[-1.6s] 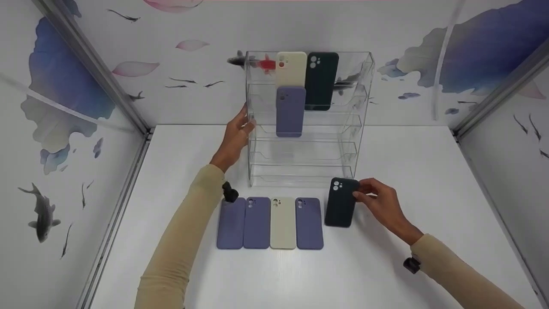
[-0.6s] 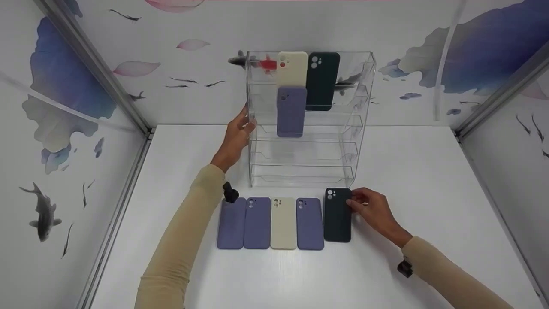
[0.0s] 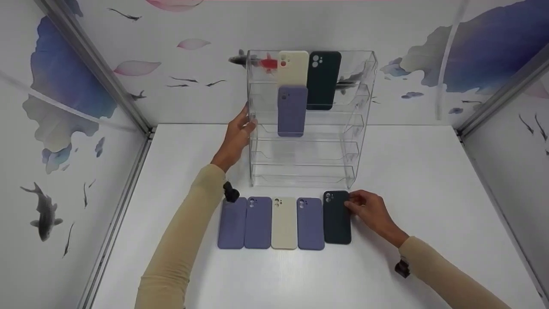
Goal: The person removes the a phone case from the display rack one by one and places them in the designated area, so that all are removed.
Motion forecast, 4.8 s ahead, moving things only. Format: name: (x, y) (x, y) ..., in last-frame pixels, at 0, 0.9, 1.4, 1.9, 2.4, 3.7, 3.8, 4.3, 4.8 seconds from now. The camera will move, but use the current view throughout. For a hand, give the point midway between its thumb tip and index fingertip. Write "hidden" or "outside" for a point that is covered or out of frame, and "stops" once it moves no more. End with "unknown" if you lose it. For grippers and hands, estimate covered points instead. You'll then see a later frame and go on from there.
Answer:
right hand: (350, 201) (348, 202) (348, 205) (349, 207) (354, 192) (358, 153) (357, 150) (349, 140) (337, 131)

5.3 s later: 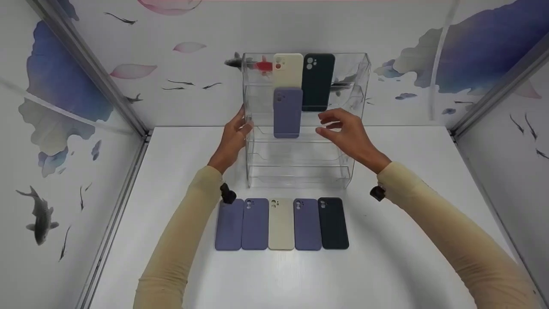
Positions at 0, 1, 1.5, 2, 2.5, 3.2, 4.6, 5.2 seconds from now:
purple phone case: (287, 112) (287, 112) (287, 112) (288, 115) (298, 112) (311, 118) (343, 128) (350, 136)
right hand: (320, 125) (304, 107) (302, 105) (304, 110) (315, 109) (329, 115) (362, 124) (369, 133)

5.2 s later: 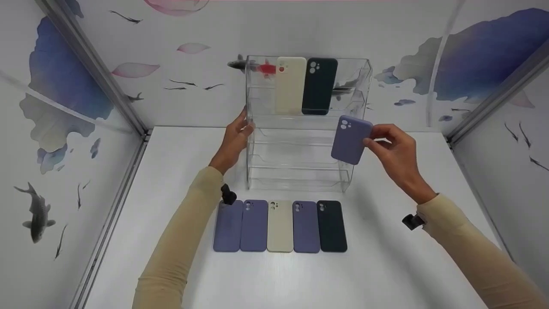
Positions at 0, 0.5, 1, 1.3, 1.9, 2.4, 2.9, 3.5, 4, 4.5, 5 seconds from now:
purple phone case: (351, 140) (356, 149) (360, 158) (363, 163) (362, 178) (362, 189) (361, 197) (359, 204) (359, 212) (358, 218) (358, 223)
right hand: (369, 137) (373, 146) (378, 155) (381, 159) (379, 172) (378, 182) (375, 189) (374, 194) (372, 199) (372, 204) (370, 208)

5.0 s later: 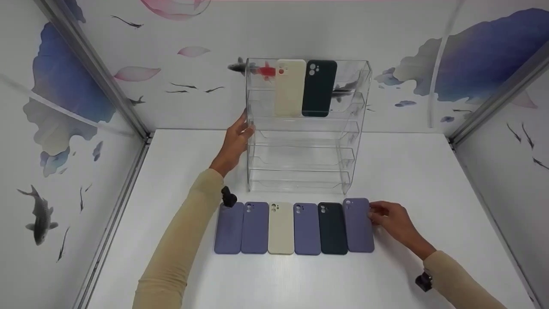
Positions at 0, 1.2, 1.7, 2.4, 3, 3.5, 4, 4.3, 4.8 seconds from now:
right hand: (371, 210) (373, 207) (373, 188) (372, 158) (365, 141) (358, 130) (355, 119) (353, 114) (349, 105)

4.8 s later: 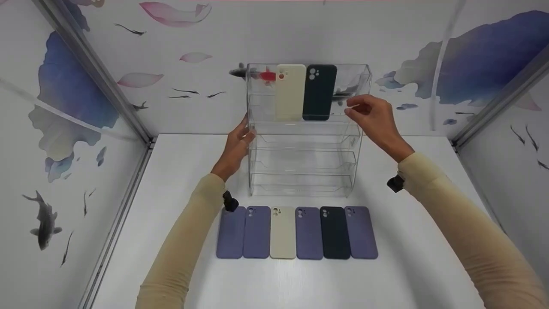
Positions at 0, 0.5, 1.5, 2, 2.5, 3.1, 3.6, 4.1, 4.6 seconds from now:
dark green phone case: (319, 92) (319, 92) (320, 95) (328, 85) (335, 92) (346, 105) (354, 113) (365, 117) (375, 123)
right hand: (349, 109) (344, 98) (334, 97) (342, 91) (350, 98) (361, 111) (369, 118) (379, 123) (390, 128)

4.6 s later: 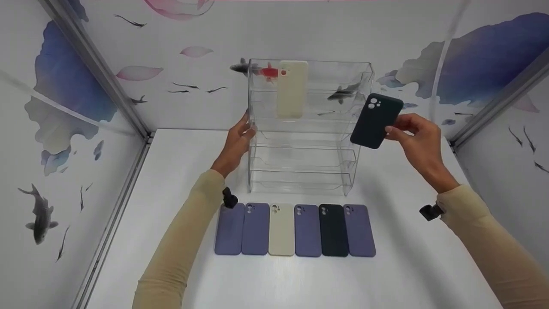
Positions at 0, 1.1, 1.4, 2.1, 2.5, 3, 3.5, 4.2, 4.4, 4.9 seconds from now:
dark green phone case: (377, 121) (382, 139) (382, 146) (381, 165) (389, 181) (394, 200) (390, 218) (386, 228) stops
right hand: (391, 127) (396, 144) (397, 151) (395, 169) (403, 184) (408, 201) (403, 216) (397, 224) (397, 223) (400, 205)

